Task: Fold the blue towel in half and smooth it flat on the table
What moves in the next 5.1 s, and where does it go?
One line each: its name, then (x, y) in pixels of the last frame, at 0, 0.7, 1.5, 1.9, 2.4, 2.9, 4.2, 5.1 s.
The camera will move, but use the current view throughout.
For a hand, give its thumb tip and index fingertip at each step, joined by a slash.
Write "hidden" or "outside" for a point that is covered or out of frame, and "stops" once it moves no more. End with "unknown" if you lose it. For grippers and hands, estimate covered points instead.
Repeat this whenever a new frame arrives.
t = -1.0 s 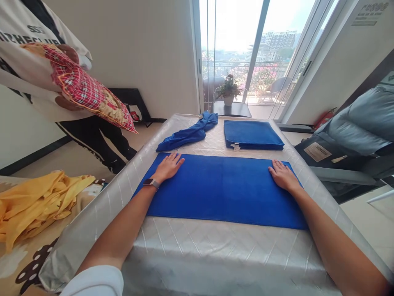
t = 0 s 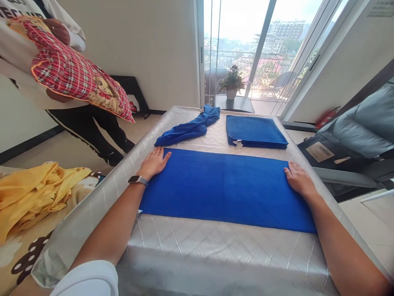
left hand: (169, 153)/(161, 148) (230, 165)/(225, 156) (167, 153)/(160, 149) (168, 153)/(161, 149) (175, 151)/(171, 145) (231, 174)/(224, 163) (162, 167)/(153, 158) (145, 197)/(137, 181)
right hand: (286, 169)/(289, 162) (225, 164)/(226, 156) (281, 168)/(285, 162) (283, 167)/(286, 162) (276, 162)/(276, 155) (225, 175)/(228, 164) (293, 184)/(295, 174) (298, 211)/(304, 198)

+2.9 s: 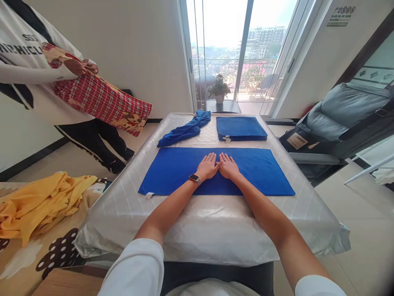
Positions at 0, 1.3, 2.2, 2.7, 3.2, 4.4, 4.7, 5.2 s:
left hand: (221, 164)/(216, 157) (165, 163)/(157, 157) (153, 187)/(145, 176) (153, 189)/(145, 177) (153, 189)/(145, 178) (212, 178)/(206, 165) (212, 177)/(206, 165) (193, 177)/(187, 167)
right hand: (217, 165)/(220, 157) (268, 166)/(271, 160) (275, 187)/(280, 178) stops

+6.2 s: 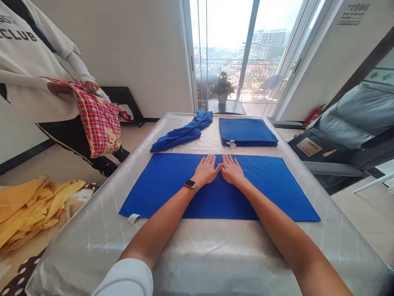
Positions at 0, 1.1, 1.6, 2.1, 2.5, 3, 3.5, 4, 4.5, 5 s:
blue towel: (220, 186) (220, 186) (220, 186) (221, 183) (217, 183) (218, 183) (227, 185) (224, 186) (196, 189) (196, 191)
left hand: (222, 164)/(215, 156) (159, 155)/(153, 151) (272, 194)/(269, 191) (319, 224)/(307, 212) (317, 223)/(309, 226) (313, 220)/(305, 225) unknown
right hand: (219, 164)/(223, 156) (280, 159)/(278, 158) (279, 157)/(278, 157) (276, 158)/(278, 158) (276, 159)/(278, 160) (276, 159)/(278, 161) (288, 158)/(288, 157) (261, 140)/(260, 141) (169, 148)/(167, 148) (168, 155)/(168, 155)

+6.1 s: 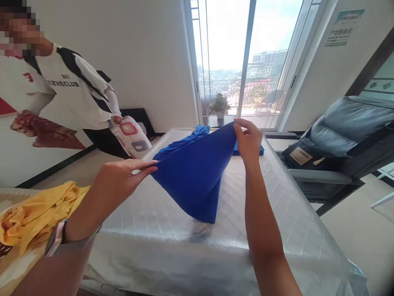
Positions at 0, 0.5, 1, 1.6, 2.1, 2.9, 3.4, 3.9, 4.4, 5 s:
blue towel: (198, 171) (217, 165) (236, 163) (205, 191) (200, 191) (195, 176) (200, 177) (199, 184) stops
left hand: (160, 168)/(158, 163) (190, 145)/(181, 132) (174, 176)/(178, 166) (168, 208)/(170, 207) (158, 208)/(162, 202) (151, 134)/(150, 135) (163, 187)/(164, 193) (163, 202)/(163, 205) (162, 205)/(165, 205) (233, 205)/(233, 190)
right hand: (235, 123)/(233, 120) (278, 116)/(277, 111) (208, 113)/(207, 112) (247, 221)/(241, 221) (245, 222)/(236, 217) (240, 137)/(245, 135) (236, 200)/(234, 199) (238, 214)/(233, 213) (225, 198)/(224, 192) (227, 201)/(228, 188)

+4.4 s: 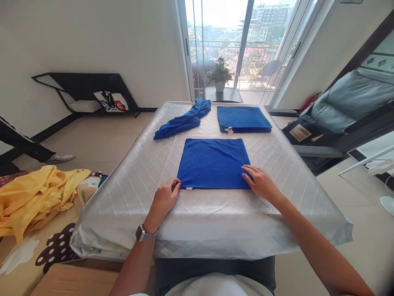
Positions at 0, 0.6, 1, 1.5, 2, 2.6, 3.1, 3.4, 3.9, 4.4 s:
left hand: (180, 184)/(182, 184) (253, 180)/(250, 167) (224, 175)/(219, 162) (197, 181)/(187, 167) (201, 172)/(191, 161) (223, 157)/(215, 148) (195, 156)/(184, 149) (195, 155)/(185, 149) (194, 153)/(186, 147) (244, 146)/(241, 141)
right hand: (244, 174)/(240, 168) (242, 177)/(241, 164) (239, 174)/(242, 164) (239, 172)/(243, 163) (234, 156)/(238, 149) (235, 155)/(239, 148) (236, 156)/(239, 149) (235, 147)/(238, 140) (235, 147)/(239, 141) (237, 149)/(238, 141)

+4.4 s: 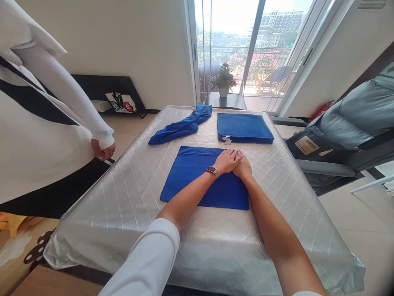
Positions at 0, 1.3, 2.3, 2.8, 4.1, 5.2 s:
left hand: (240, 158)/(238, 151) (189, 155)/(182, 148) (189, 155)/(181, 148) (189, 155)/(181, 148) (189, 154)/(184, 147) (191, 151)/(182, 145)

